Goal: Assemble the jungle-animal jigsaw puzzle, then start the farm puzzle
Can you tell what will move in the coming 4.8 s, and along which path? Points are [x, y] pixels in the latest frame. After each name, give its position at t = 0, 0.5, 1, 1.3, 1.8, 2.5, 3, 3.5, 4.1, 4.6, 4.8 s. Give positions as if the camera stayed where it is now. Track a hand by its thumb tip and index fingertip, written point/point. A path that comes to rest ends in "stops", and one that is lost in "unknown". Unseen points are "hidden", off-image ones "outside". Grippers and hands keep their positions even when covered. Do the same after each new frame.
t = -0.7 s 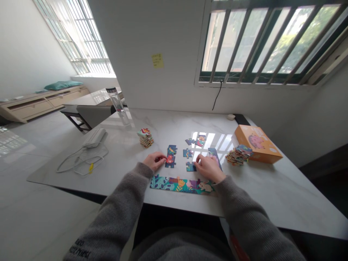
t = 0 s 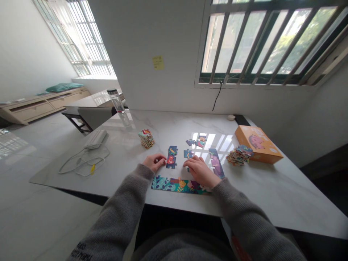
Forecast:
teal and navy puzzle piece: [189, 168] [189, 168] [189, 168] [189, 168] [189, 168] [189, 168] [193, 167] [197, 163] [186, 163] stops
teal puzzle piece with yellow streak: [173, 151] [173, 151] [172, 150] [171, 151] [179, 163] [187, 162] [184, 169] stops
left hand: [165, 160]/[166, 160] [166, 156]/[167, 152] [171, 155]/[169, 150] [170, 151]/[166, 148] [181, 159]/[177, 158] [174, 157]/[177, 157] [175, 159]/[177, 160] [175, 157]/[177, 158] [182, 169]/[185, 158] [182, 169]/[181, 158] [182, 169]/[181, 158]
right hand: [189, 166]/[183, 168] [192, 171]/[193, 164] [194, 171]/[193, 165] [194, 171]/[193, 165] [187, 162]/[189, 167] [190, 162]/[194, 170] [195, 172]/[190, 160] [197, 158]/[199, 160] [188, 161]/[190, 158] [190, 158]/[190, 155] [188, 161]/[188, 159]

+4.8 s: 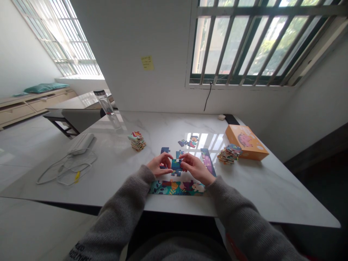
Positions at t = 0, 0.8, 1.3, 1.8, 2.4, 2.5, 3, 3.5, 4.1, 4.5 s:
teal and navy puzzle piece: [176, 165] [172, 165] [171, 165] [177, 162] [189, 167] stops
left hand: [174, 171]/[173, 160] [170, 166]/[167, 168] [171, 162]/[169, 163] [166, 155]/[168, 159] [168, 160]/[169, 160] [169, 160]/[169, 161] [177, 157]/[179, 158] [178, 156]/[181, 152] [178, 156]/[180, 157] [169, 150]/[171, 149]
right hand: [180, 162]/[179, 160] [176, 164]/[181, 164] [176, 171]/[172, 158] [180, 168]/[177, 155] [195, 170]/[194, 167] [200, 168]/[197, 168] [205, 170]/[201, 170] [198, 166]/[193, 164] [191, 149]/[190, 149] [195, 142]/[192, 135]

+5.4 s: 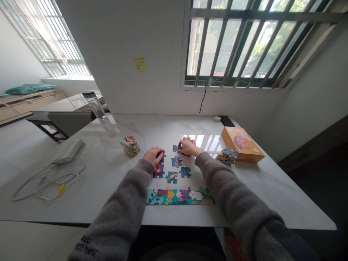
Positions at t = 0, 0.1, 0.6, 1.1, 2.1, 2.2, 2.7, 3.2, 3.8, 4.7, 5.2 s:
dark navy puzzle piece: [177, 148] [177, 148] [173, 151] [185, 167] stops
red and teal puzzle piece: hidden hidden hidden [186, 153] [179, 157] [178, 157] [156, 175] [146, 182] stops
left hand: [162, 154]/[165, 153] [163, 154]/[165, 153] [169, 151]/[168, 151] [165, 149]/[165, 149] [178, 164]/[177, 152] [176, 164]/[176, 154] [153, 179]/[153, 170] [140, 188]/[144, 176] [143, 198]/[148, 184] [145, 194]/[145, 180] [144, 171]/[147, 165]
right hand: [177, 151]/[179, 146] [177, 151]/[178, 145] [176, 149]/[178, 148] [187, 154]/[185, 149] [179, 155]/[182, 157] [178, 157]/[179, 154] [178, 163]/[174, 159] [177, 166]/[173, 165] [177, 168]/[173, 167] [161, 179]/[160, 171] [161, 172]/[158, 164]

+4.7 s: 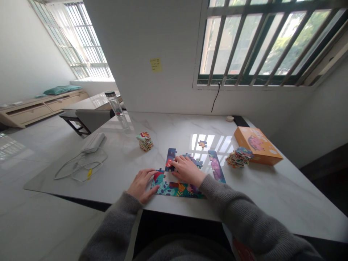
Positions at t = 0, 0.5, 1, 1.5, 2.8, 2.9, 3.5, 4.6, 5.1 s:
purple puzzle strip with red animal: [171, 159] [169, 156] [167, 156] [166, 156] [162, 158] [162, 158] [163, 159] [163, 158] [166, 157]
left hand: [157, 185]/[158, 172] [157, 164]/[160, 159] [158, 161]/[160, 158] [158, 162]/[158, 164] [156, 168]/[157, 170] [156, 168]/[156, 170] [161, 159]/[165, 153] [160, 191]/[164, 172] [165, 190]/[167, 171]
right hand: [172, 173]/[172, 166] [172, 166]/[170, 159] [169, 168]/[167, 154] [167, 167]/[167, 163] [165, 170]/[161, 170] [164, 170]/[161, 171] [164, 198]/[158, 185] [220, 199]/[214, 187] [223, 195]/[217, 184]

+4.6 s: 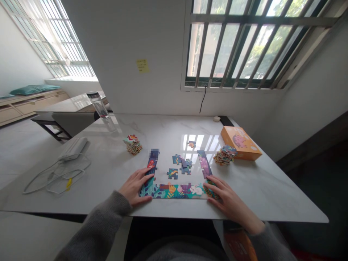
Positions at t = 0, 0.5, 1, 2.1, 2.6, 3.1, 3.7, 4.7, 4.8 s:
purple puzzle strip with red animal: [152, 161] [156, 159] [158, 154] stops
left hand: [150, 195]/[153, 176] [155, 193]/[157, 174] [162, 177]/[163, 167] [174, 166]/[177, 162] [175, 163]/[177, 160] [174, 163]/[175, 154] [176, 164]/[172, 156] [167, 160]/[170, 157] [168, 160]/[171, 157]
right hand: [209, 197]/[203, 185] [212, 193]/[206, 182] [206, 182]/[200, 173] [190, 159]/[187, 156] [190, 172]/[190, 165] [188, 172]/[188, 163] [187, 168]/[185, 163] [178, 175]/[177, 166] [179, 175]/[179, 166]

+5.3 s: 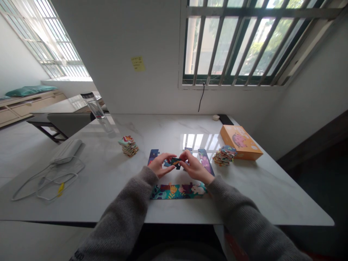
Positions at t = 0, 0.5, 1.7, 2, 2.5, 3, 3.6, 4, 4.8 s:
teal puzzle piece with yellow streak: [176, 162] [162, 154] [166, 162] [168, 165] [169, 164] stops
blue patterned puzzle piece: [167, 165] [169, 163] [181, 164] [181, 164] [181, 164] [179, 165] stops
left hand: [175, 166]/[176, 156] [163, 155]/[165, 150] [167, 162]/[169, 159] [166, 169]/[172, 162] [169, 168]/[172, 161] [171, 167]/[173, 163] stops
right hand: [180, 162]/[181, 161] [176, 172]/[170, 166] [180, 170]/[181, 161] [180, 170]/[181, 162] [181, 170]/[178, 158] [178, 168]/[176, 163] [175, 168]/[176, 163] [178, 166]/[178, 164] [194, 174]/[192, 167]

